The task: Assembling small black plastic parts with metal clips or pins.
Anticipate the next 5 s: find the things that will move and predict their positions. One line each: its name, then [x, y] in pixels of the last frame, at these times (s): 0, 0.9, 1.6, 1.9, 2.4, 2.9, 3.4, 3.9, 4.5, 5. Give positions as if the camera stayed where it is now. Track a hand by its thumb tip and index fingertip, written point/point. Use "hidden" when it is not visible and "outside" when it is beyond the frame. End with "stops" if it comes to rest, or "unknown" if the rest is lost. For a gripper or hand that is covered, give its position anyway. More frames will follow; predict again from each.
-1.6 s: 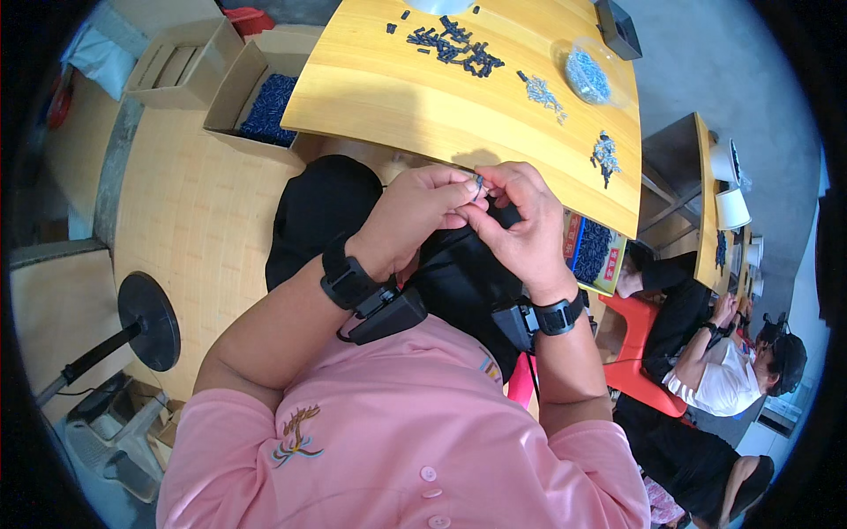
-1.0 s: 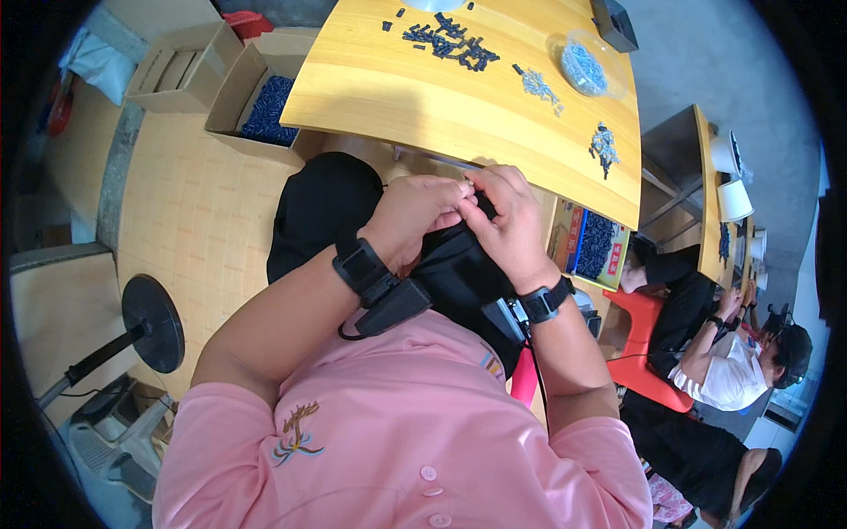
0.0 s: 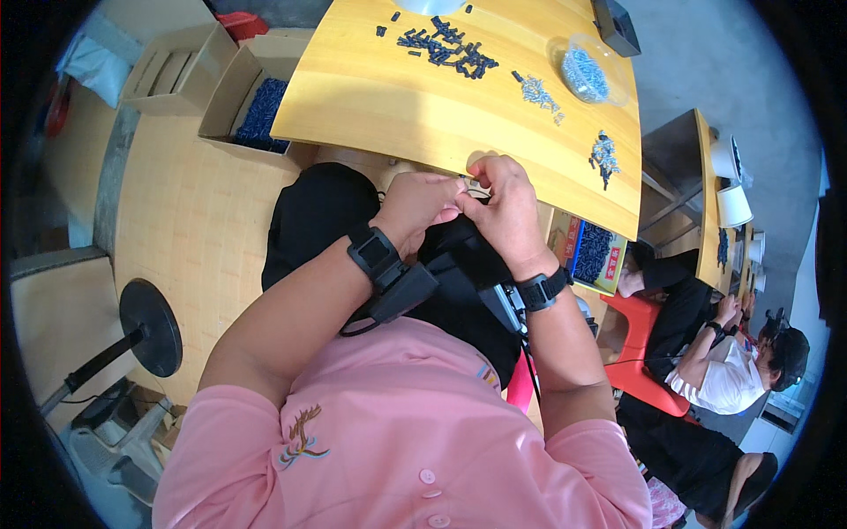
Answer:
small black plastic part: [516, 75] [516, 75] [516, 75] [516, 75] [516, 75] [519, 80] [487, 127] [479, 162] [469, 166] [467, 176]
left hand: [462, 183]/[463, 187] [462, 177]/[467, 182] [222, 83]/[232, 93] [287, 108]/[303, 104] [382, 139]/[394, 139] [386, 137]/[398, 138] [446, 132]/[453, 131] [464, 162]/[470, 160] [451, 164]/[460, 170] [454, 174]/[461, 182]
right hand: [465, 196]/[478, 175] [462, 190]/[469, 164] [478, 191]/[480, 169] [473, 186]/[475, 167] [525, 111]/[527, 109] [518, 84]/[520, 85] [490, 141]/[495, 131] [488, 172]/[491, 153] [477, 188]/[481, 168] [469, 189]/[473, 170]

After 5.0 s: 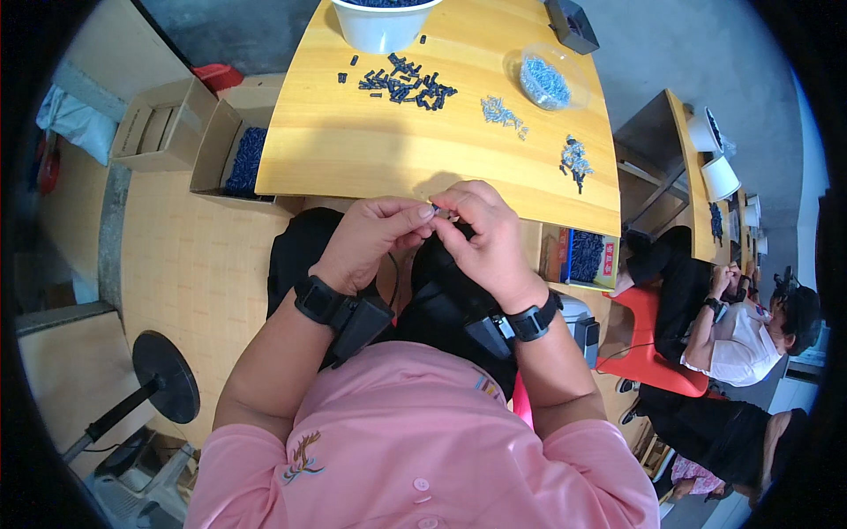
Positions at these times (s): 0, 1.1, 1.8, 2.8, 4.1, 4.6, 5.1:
small black plastic part: [435, 209] [434, 208] hidden [424, 184] [448, 220] [453, 223] [453, 226]
left hand: [425, 208]/[434, 213] [437, 215]/[442, 199] [447, 217]/[455, 208] [411, 187]/[420, 191] [446, 228]/[448, 217] [450, 233]/[455, 221] [454, 234]/[456, 224]
right hand: [441, 220]/[442, 201] [445, 225]/[453, 217] [453, 226]/[454, 205] [527, 142]/[531, 144] [479, 207]/[473, 197] [477, 211]/[470, 202] [465, 220]/[465, 215]

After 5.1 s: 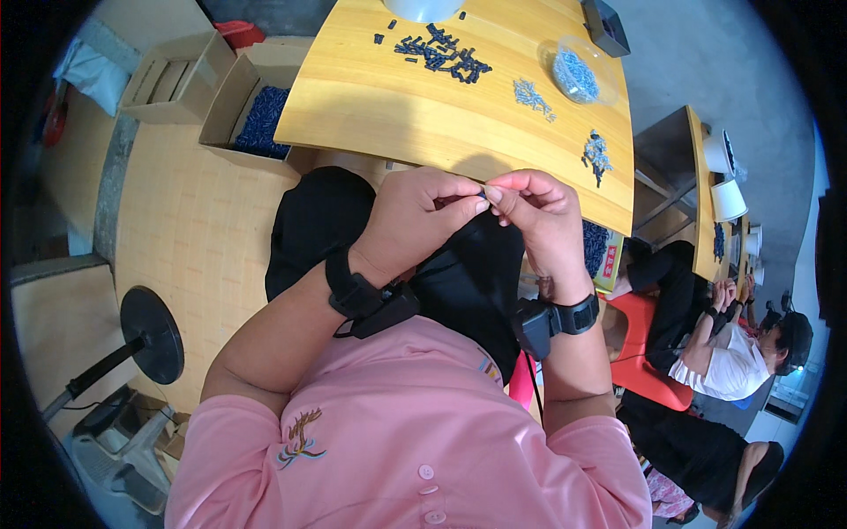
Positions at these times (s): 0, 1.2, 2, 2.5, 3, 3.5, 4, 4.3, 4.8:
small black plastic part: [482, 193] [469, 180] [468, 188] [445, 169] [436, 156] [438, 155] [467, 184] [472, 192] [471, 193]
small black plastic part: hidden hidden hidden hidden [478, 85] [505, 111] [490, 172] [482, 187] [476, 193]
left hand: [478, 203]/[481, 194] [459, 181]/[469, 183] [460, 187]/[466, 189] [441, 168]/[446, 175] [429, 156]/[436, 164] [434, 156]/[439, 165] [465, 195]/[469, 188] [468, 202]/[471, 191] [469, 202]/[469, 191]
right hand: [490, 192]/[490, 186] [487, 201]/[487, 182] [465, 204]/[472, 183] [499, 121]/[501, 115] [482, 87]/[485, 81] [503, 115]/[506, 113] [496, 178]/[489, 163] [494, 191]/[487, 179] [491, 197]/[485, 187]

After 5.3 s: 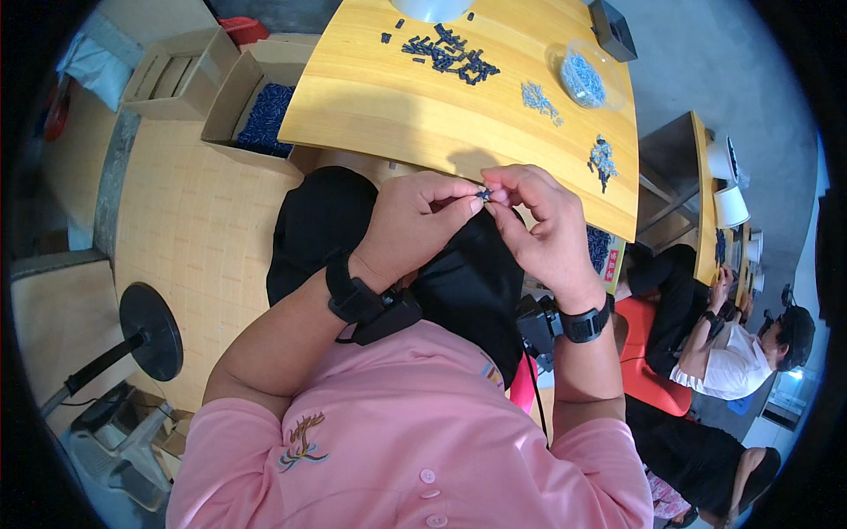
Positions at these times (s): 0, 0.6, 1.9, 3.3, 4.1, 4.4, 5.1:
small black plastic part: [480, 196] [485, 197] [469, 202] [464, 187] hidden hidden hidden
small black plastic part: [487, 194] [489, 196] [470, 203] [467, 187] hidden hidden hidden
left hand: [477, 204]/[479, 192] [481, 210]/[483, 199] [463, 203]/[472, 209] [460, 184]/[469, 192] [460, 182]/[469, 187] [445, 178]/[449, 186] [286, 75]/[302, 76]
right hand: [497, 205]/[491, 183] [498, 200]/[499, 191] [467, 216]/[474, 200] [466, 199]/[475, 184] [469, 196]/[472, 178] [458, 195]/[468, 175] [482, 220]/[490, 205]

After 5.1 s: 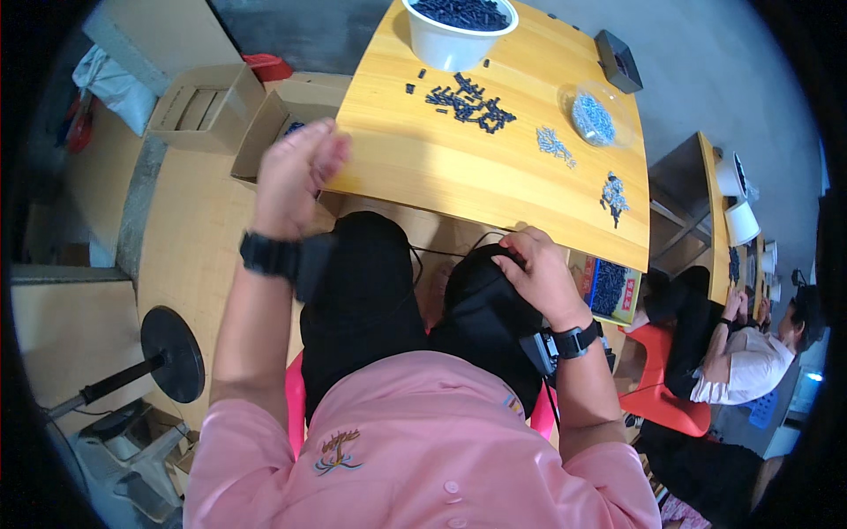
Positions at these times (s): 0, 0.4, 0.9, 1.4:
left hand: [321, 125]/[334, 126] [455, 230]/[462, 233] [432, 202]/[443, 203] [432, 198]/[443, 199]
right hand: [503, 261]/[510, 247] [497, 168]/[503, 161] [476, 116]/[475, 115] [481, 121]/[479, 120]

